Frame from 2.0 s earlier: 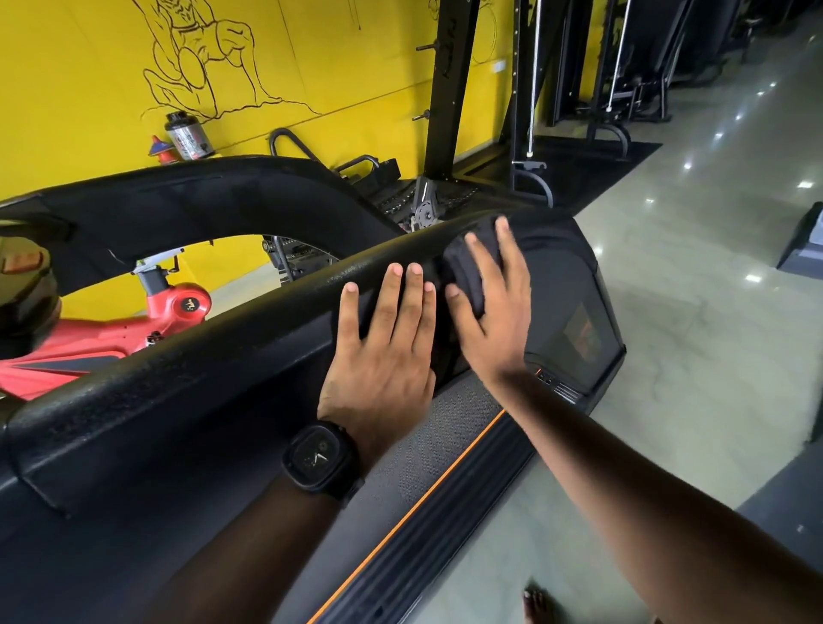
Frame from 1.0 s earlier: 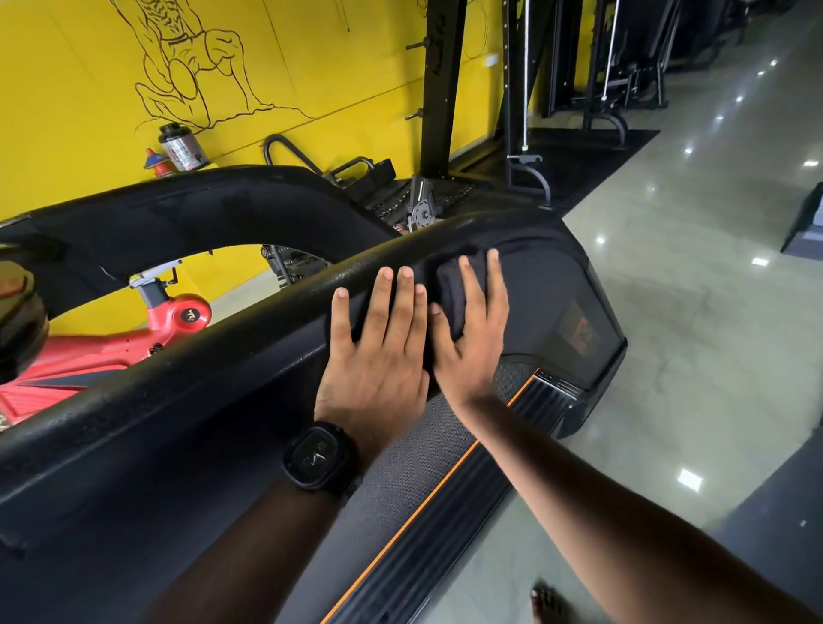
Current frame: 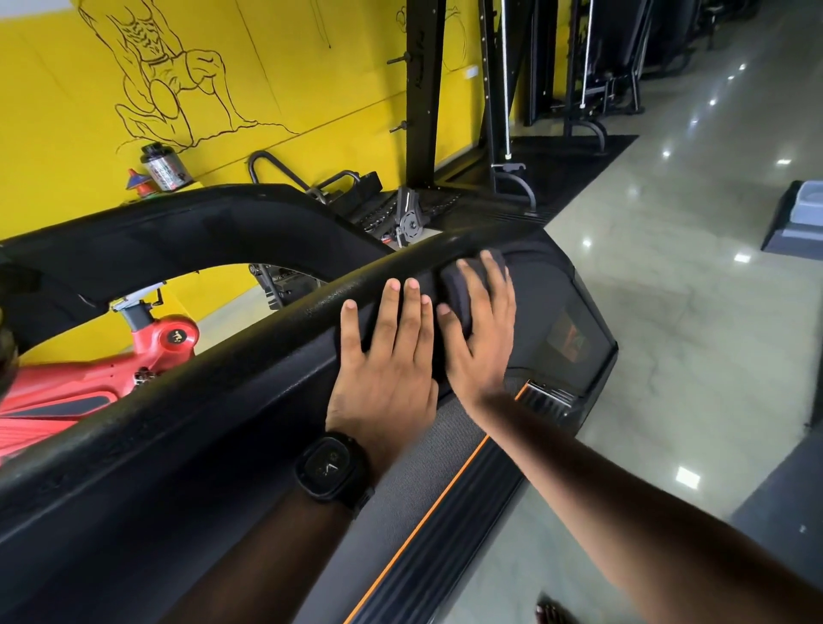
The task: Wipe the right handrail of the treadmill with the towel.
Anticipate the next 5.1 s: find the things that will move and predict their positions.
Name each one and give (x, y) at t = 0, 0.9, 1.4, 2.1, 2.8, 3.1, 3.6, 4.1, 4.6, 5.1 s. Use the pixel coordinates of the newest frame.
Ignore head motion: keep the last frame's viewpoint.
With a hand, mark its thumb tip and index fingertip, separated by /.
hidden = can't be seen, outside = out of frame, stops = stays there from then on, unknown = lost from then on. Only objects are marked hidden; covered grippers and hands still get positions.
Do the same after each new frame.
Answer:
dark grey folded towel: (463, 291) (482, 300) (506, 305) (528, 261) (501, 306) (491, 300) (507, 319) (490, 281) (528, 251) (515, 261)
left hand: (426, 368)/(414, 292) (440, 343)/(430, 279) (444, 347)/(435, 278) (453, 341)/(445, 270) (445, 345)/(446, 275) (448, 343)/(448, 275) (447, 340)/(448, 270) (455, 338)/(454, 270) (467, 333)/(465, 265) (471, 327)/(471, 263)
right hand: (444, 300)/(458, 261) (468, 304)/(487, 270) (496, 301)/(518, 282) (522, 253)/(535, 238) (490, 309)/(511, 286) (473, 308)/(497, 283) (491, 320)/(515, 299) (474, 296)/(489, 259) (517, 250)/(525, 235) (503, 266)/(519, 237)

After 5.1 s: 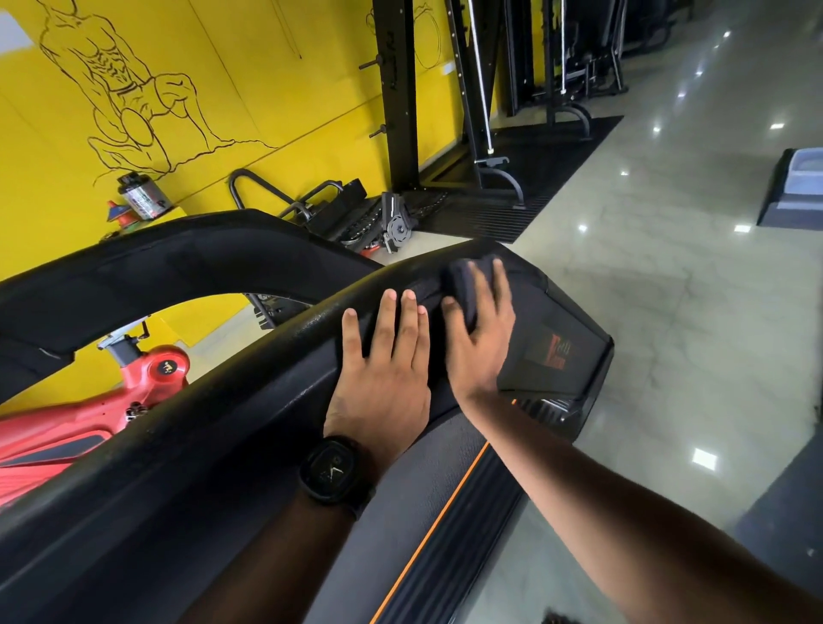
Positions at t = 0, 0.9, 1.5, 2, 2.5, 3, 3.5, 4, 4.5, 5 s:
dark grey folded towel: (467, 291) (483, 325) (471, 331) (499, 332) (478, 286) (517, 267) (503, 281) (515, 317) (497, 337) (482, 267)
left hand: (418, 372)/(411, 303) (424, 371)/(418, 301) (432, 366)/(425, 299) (434, 367)/(429, 296) (441, 363)/(436, 296) (448, 356)/(445, 290) (452, 351)/(449, 289) (457, 353)/(453, 286) (460, 351)/(455, 287) (452, 345)/(452, 291)
right hand: (453, 298)/(470, 263) (472, 330)/(498, 308) (457, 342)/(477, 308) (483, 334)/(509, 316) (468, 295)/(483, 264) (505, 268)/(519, 247) (495, 288)/(514, 261) (505, 320)/(525, 303) (488, 338)/(507, 324) (471, 278)/(483, 245)

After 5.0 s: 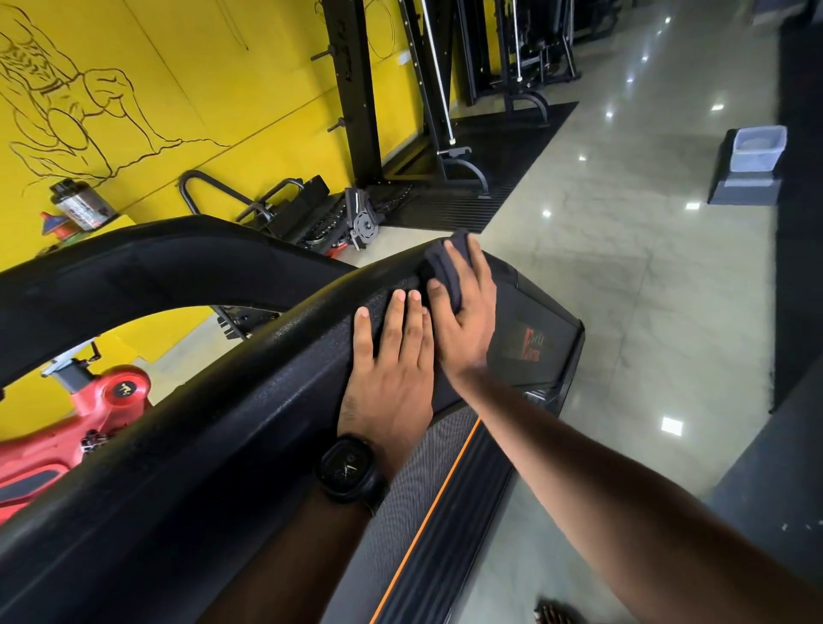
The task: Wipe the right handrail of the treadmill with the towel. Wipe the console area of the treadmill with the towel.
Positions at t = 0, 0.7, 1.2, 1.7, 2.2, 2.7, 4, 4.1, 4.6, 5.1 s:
dark grey folded towel: (447, 268) (501, 305) (456, 357) (502, 317) (578, 207) (625, 102) outside outside (470, 39) (380, 85)
left hand: (421, 357)/(416, 297) (421, 359)/(420, 301) (445, 377)/(423, 317) (483, 345)/(441, 298) (549, 209)/(537, 202) (600, 84)/(595, 92) outside outside (463, 27)/(461, 35) (377, 71)/(374, 78)
right hand: (437, 280)/(447, 244) (494, 299)/(510, 298) (480, 346)/(474, 345) (517, 301)/(512, 301) (615, 166)/(612, 155) (653, 52)/(639, 66) outside outside (468, 20)/(460, 29) (369, 70)/(360, 83)

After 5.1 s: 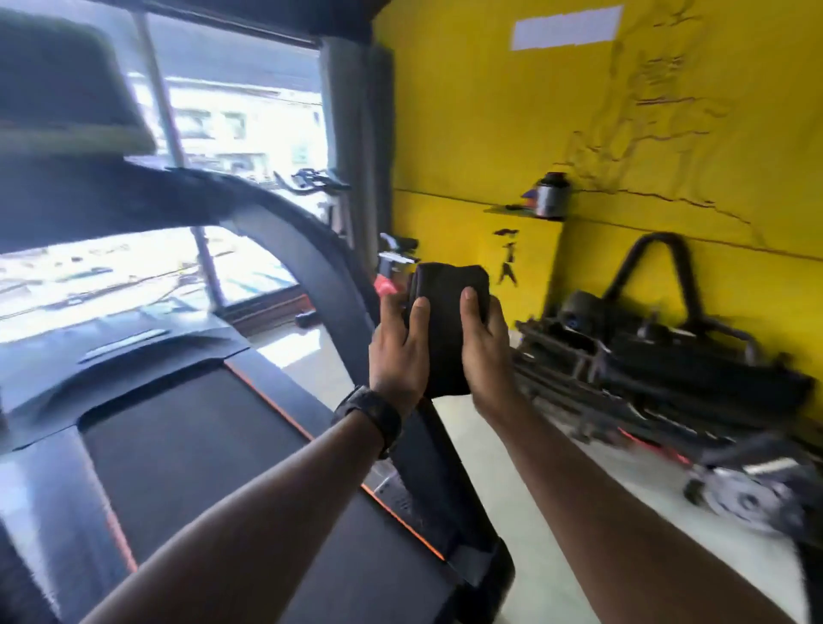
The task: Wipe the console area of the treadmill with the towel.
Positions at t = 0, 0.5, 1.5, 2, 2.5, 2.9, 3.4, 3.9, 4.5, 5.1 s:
dark grey folded towel: (446, 325) (312, 269) (152, 97) (143, 99) (138, 142) (146, 168) (141, 165) (147, 174) (150, 174) (154, 168)
left hand: (418, 298)/(416, 302) (286, 249)/(286, 259) (128, 76)/(128, 87) (125, 82)/(124, 90) (121, 126)/(119, 140) (131, 156)/(126, 159) (133, 166)/(129, 166) stops
right hand: (465, 290)/(461, 293) (314, 240)/(317, 238) (154, 70)/(159, 80) (147, 78)/(149, 91) (143, 127)/(150, 137) (151, 153)/(163, 165) (131, 163)/(146, 163) (142, 162)/(149, 174) (146, 162)/(154, 174) (149, 163)/(157, 171)

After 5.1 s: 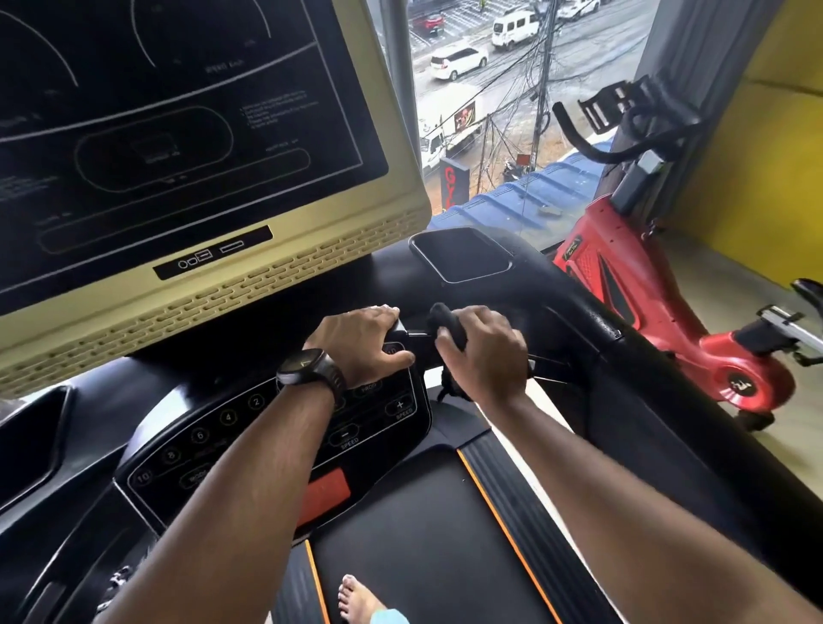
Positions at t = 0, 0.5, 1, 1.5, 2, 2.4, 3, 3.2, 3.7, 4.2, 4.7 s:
dark grey folded towel: (451, 335) (469, 340) (487, 338) (511, 352) (508, 343) (437, 333) (421, 332) (425, 329) (448, 339) (475, 350) (488, 336)
right hand: (443, 332)/(453, 334) (459, 311)/(468, 328) (480, 331)/(487, 335) (496, 316)/(507, 339) (503, 349)/(509, 337) (434, 337)/(445, 311) (416, 312)/(426, 320) (419, 335)/(432, 337) (440, 309)/(450, 326) (461, 308)/(470, 328) (488, 332)/(491, 336)

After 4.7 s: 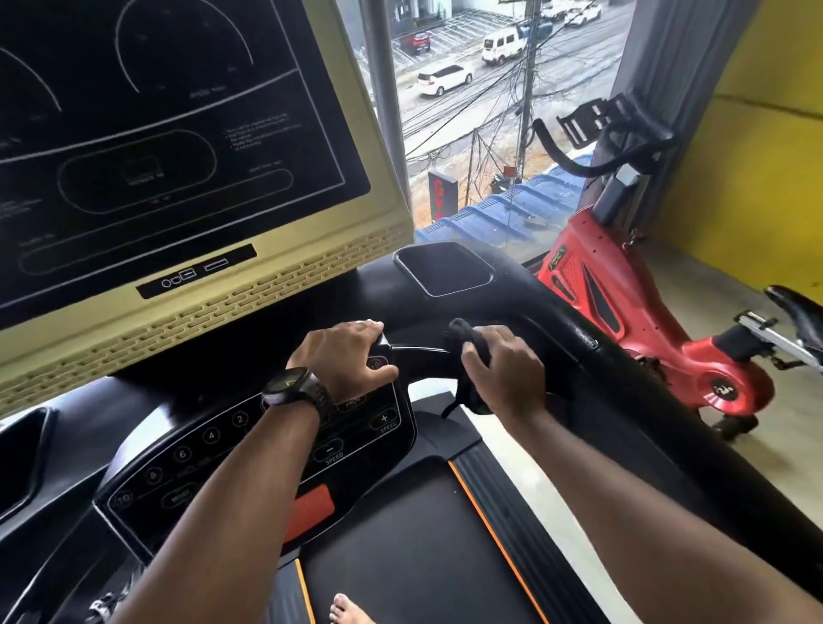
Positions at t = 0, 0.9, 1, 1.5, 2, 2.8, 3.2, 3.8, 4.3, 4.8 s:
dark grey folded towel: (469, 347) (489, 351) (479, 352) (492, 374) (478, 350) (428, 341) (437, 364) (465, 366) (485, 363) (498, 360)
right hand: (469, 344)/(473, 347) (481, 368)/(477, 341) (480, 356)/(479, 337) (490, 335)/(486, 342) (474, 348)/(481, 330) (409, 363)/(413, 330) (415, 332)/(424, 337) (450, 329)/(463, 346) (483, 343)/(487, 347) (480, 382)/(505, 342)

